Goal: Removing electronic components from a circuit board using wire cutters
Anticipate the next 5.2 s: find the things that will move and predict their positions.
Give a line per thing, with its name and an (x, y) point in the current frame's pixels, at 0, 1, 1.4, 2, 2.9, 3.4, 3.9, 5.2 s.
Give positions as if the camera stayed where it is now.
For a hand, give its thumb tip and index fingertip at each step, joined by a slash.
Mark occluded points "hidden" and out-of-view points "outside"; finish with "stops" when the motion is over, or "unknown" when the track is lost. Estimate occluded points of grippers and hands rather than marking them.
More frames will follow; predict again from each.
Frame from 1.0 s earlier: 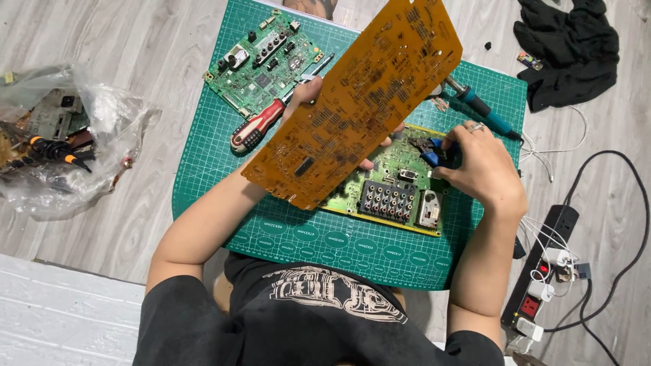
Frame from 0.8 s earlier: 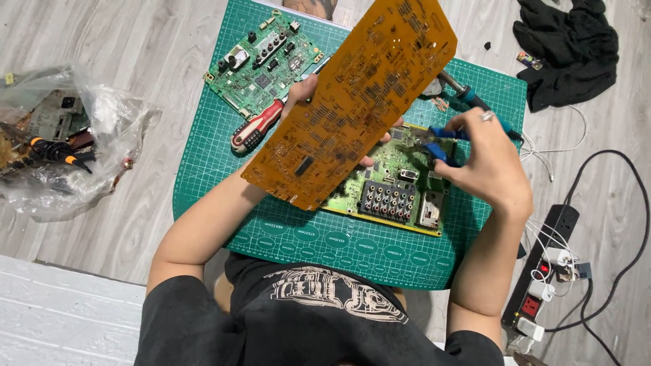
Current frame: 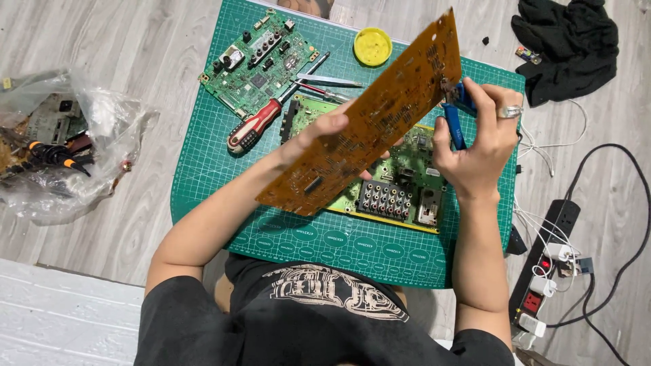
left hand: (341, 112)/(395, 105) (362, 131)/(394, 108) (361, 130)/(400, 109) (336, 94)/(387, 113) (350, 115)/(395, 117) (340, 93)/(387, 111) (348, 106)/(390, 107) (355, 140)/(400, 113)
right hand: (439, 119)/(462, 77) (434, 107)/(465, 79) (435, 104)/(464, 81) (472, 106)/(465, 93) (439, 108)/(457, 93) (463, 110)/(461, 98) (438, 100)/(474, 81) (438, 102)/(472, 85)

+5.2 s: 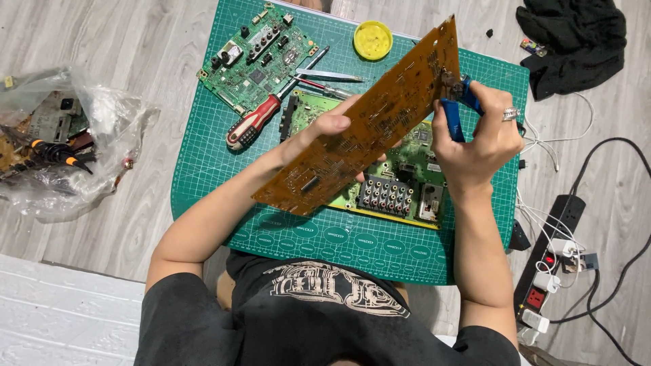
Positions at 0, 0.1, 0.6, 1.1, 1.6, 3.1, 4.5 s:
long orange-brown circuit board: (362, 124) (362, 122) (366, 124) (365, 119) (360, 112) (336, 99) (354, 81)
blue-handled wire cutters: (458, 100) (458, 101) (459, 102) (471, 104) (401, 144) (472, 96) (486, 70)
left hand: (352, 137)/(399, 108) (343, 125)/(395, 107) (345, 129)/(394, 103) (336, 110)/(391, 106) (365, 113)/(371, 83) (320, 58)/(368, 74) (330, 45)/(388, 63)
right hand: (438, 96)/(472, 77) (437, 97)/(471, 80) (441, 100)/(469, 85) (454, 101)/(479, 84) (391, 147)/(402, 130) (459, 94)/(461, 84) (476, 72)/(488, 52)

